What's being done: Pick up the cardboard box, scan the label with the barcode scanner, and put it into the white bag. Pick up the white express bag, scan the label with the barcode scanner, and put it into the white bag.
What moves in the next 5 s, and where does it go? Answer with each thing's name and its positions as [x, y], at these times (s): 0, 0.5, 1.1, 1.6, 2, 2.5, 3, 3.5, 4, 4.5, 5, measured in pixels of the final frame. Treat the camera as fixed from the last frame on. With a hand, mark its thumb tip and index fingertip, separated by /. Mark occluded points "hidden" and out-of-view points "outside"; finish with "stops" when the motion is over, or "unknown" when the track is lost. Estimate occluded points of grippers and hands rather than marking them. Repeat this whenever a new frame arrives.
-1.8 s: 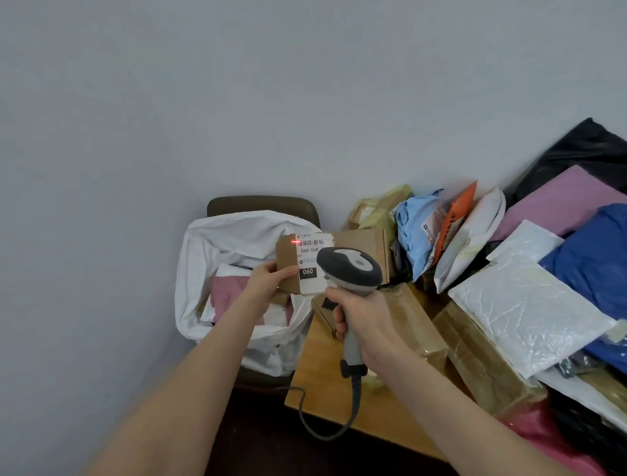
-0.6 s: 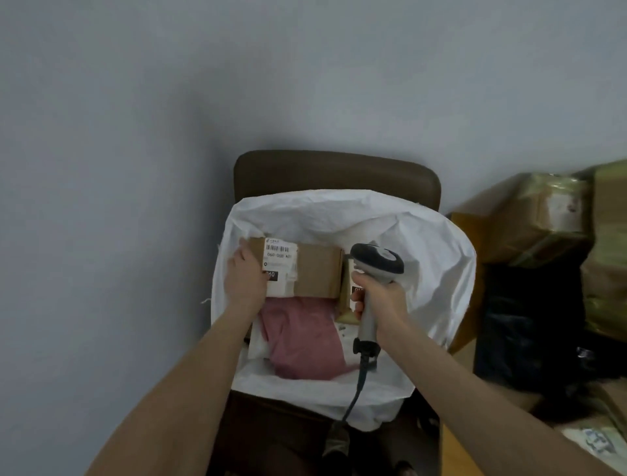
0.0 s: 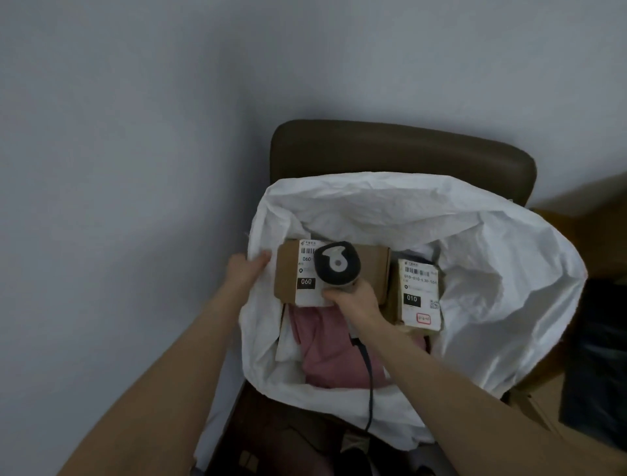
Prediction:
corded barcode scanner: [341, 278] [287, 263] [362, 278] [385, 292] [483, 405] outside hidden hidden hidden hidden hidden
flat cardboard box labeled 060: [332, 273] [302, 254] [306, 262] [304, 264] [295, 257] stops
large white woven sack: [402, 304] [346, 289] [343, 319] stops
left hand: [267, 247]/[256, 256] [193, 203]/[171, 198] [311, 281]/[324, 255] [294, 291]/[305, 262] [345, 352]/[355, 312] outside/[581, 443] outside outside unknown
right hand: [320, 294]/[328, 279] [264, 271]/[291, 255] [344, 291]/[349, 284] [359, 298]/[359, 301] [446, 397]/[444, 413] outside unknown

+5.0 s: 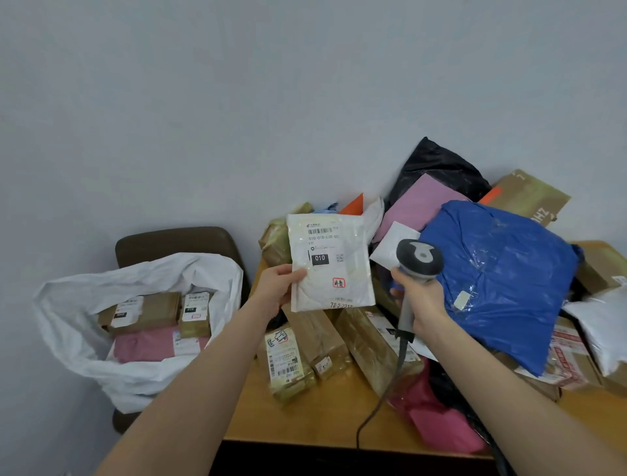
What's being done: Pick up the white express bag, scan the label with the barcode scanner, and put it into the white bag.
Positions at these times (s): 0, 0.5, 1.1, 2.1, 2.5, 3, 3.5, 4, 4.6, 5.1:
corded barcode scanner: [415, 277] [361, 301] [359, 303] [212, 285] [151, 295] [164, 302] [195, 303] [302, 327] [363, 299] [472, 266]
wide white express bag: [330, 262] [329, 281] [323, 284] [169, 287] [134, 317] [133, 337] [136, 327] stops
large blue express bag: [500, 278] [500, 278] [500, 278] [500, 278] [500, 278] [500, 278] [500, 278] [500, 278] [500, 278] [480, 271]
left hand: [306, 273]/[305, 270] [305, 296]/[303, 292] [298, 299]/[296, 295] [143, 305]/[143, 304] [104, 321]/[106, 322] [133, 347]/[144, 335] [180, 304]/[184, 297] [264, 342]/[260, 343] [321, 289]/[311, 274] [439, 255]/[403, 238]
right hand: [390, 269]/[397, 272] [336, 302]/[339, 309] [333, 303]/[337, 312] [192, 282]/[194, 285] [138, 298]/[137, 300] [153, 304]/[152, 306] [182, 294]/[182, 304] [284, 328]/[284, 333] [347, 295]/[347, 300] [452, 258]/[454, 263]

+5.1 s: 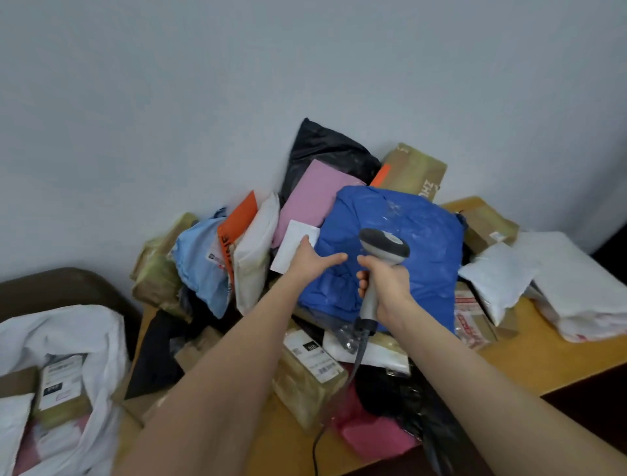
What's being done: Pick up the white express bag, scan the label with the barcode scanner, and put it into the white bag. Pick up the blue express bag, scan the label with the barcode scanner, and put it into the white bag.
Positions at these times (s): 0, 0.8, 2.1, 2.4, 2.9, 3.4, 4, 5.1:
corded barcode scanner: [379, 266] [411, 224] [298, 252] [299, 252] [271, 275] [238, 344] [211, 360] [208, 400]
large blue express bag: [390, 250] [285, 141] [247, 257] [242, 268] [224, 241] [204, 256] [196, 256] [190, 267]
left hand: [346, 254]/[308, 238] [225, 107]/[242, 99] [215, 206]/[181, 189] [217, 224]/[203, 228] [165, 244]/[160, 245] [139, 278]/[136, 279] [128, 275]/[127, 275] [122, 294]/[122, 295]
right hand: [358, 260]/[361, 266] [393, 194]/[386, 210] [275, 241]/[284, 248] [276, 240]/[281, 245] [243, 276]/[249, 284] [205, 355]/[214, 370] [176, 370]/[184, 387] [173, 411]/[178, 440]

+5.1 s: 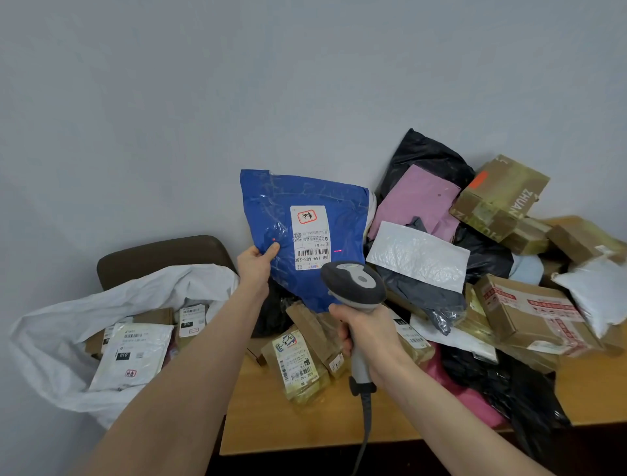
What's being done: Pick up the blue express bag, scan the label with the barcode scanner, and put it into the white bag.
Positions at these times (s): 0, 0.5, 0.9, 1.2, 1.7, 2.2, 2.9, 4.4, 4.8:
corded barcode scanner: [356, 307] [358, 311] [287, 279] [205, 289] [170, 307] [150, 320] [133, 335] [218, 303] [212, 310]
large blue express bag: [307, 238] [308, 241] [205, 237] [94, 288] [116, 316] [110, 302] [99, 308] [94, 311] [94, 311]
large white woven sack: [122, 341] [122, 341] [122, 341] [122, 341] [122, 341] [122, 341] [116, 315] [140, 340] [140, 342]
left hand: [275, 244]/[272, 245] [275, 244]/[272, 245] [167, 241]/[163, 241] [80, 299]/[79, 307] [122, 352]/[118, 352] [106, 312]/[91, 299] [70, 270]/[71, 270] [109, 346]/[79, 339] [79, 386]/[70, 404]
right hand: [329, 312]/[338, 326] [330, 316]/[342, 331] [260, 280]/[266, 284] [183, 289]/[188, 293] [156, 311]/[157, 313] [134, 330]/[151, 317] [125, 343]/[139, 326] [204, 312]/[220, 311] [203, 320]/[218, 315]

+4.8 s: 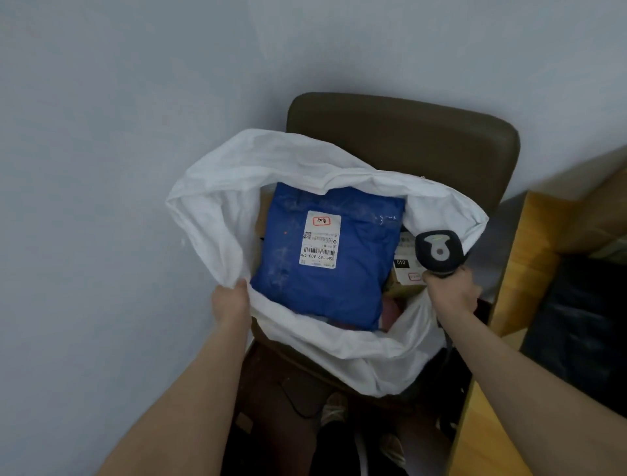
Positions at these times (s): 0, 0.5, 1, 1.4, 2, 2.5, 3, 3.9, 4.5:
corded barcode scanner: [441, 260] [447, 158] [497, 84] [493, 159] [368, 237] [353, 240] [396, 143] [356, 239] [393, 211]
large blue express bag: [328, 254] [328, 254] [328, 254] [328, 254] [327, 244] [304, 247] [313, 243] [304, 250] [307, 238]
large white woven sack: [328, 260] [332, 260] [332, 248] [330, 273] [329, 250] [329, 250] [338, 226] [320, 252] [320, 252]
left hand: [247, 276]/[233, 286] [219, 186]/[220, 196] [174, 129]/[185, 133] [201, 208]/[131, 197] [338, 297]/[347, 242] [319, 290]/[321, 240] [321, 149]/[317, 125] [310, 276]/[314, 237] [353, 264]/[343, 234]
right hand: [426, 271]/[444, 270] [427, 170]/[440, 165] [463, 111]/[480, 103] [469, 184]/[494, 184] [354, 248]/[358, 250] [344, 252]/[347, 253] [384, 159]/[406, 145] [351, 253]/[353, 254] [371, 220]/[376, 220]

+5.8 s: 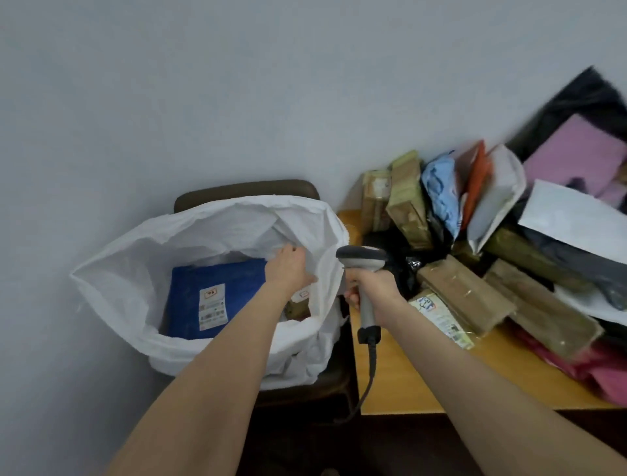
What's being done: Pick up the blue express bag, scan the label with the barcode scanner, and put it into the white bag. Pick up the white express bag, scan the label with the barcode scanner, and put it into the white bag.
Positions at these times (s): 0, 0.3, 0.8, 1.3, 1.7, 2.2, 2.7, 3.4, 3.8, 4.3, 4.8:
corded barcode scanner: [364, 277] [475, 278] outside outside outside outside outside outside outside outside [389, 215]
narrow white express bag: [578, 221] [578, 221] [578, 221] [580, 221] outside outside [615, 245] [570, 257] [564, 255] [527, 253] [290, 222]
left hand: [316, 274]/[304, 252] [406, 268]/[388, 236] [587, 261]/[573, 223] [562, 237]/[602, 205] [615, 160]/[606, 163] outside [611, 234]/[598, 231] [559, 247]/[554, 245] [553, 247]/[546, 244] [518, 245]/[510, 244] [271, 217]/[268, 220]
right hand: [346, 282]/[348, 286] [454, 281]/[456, 284] outside outside outside outside outside outside outside outside [374, 218]/[375, 220]

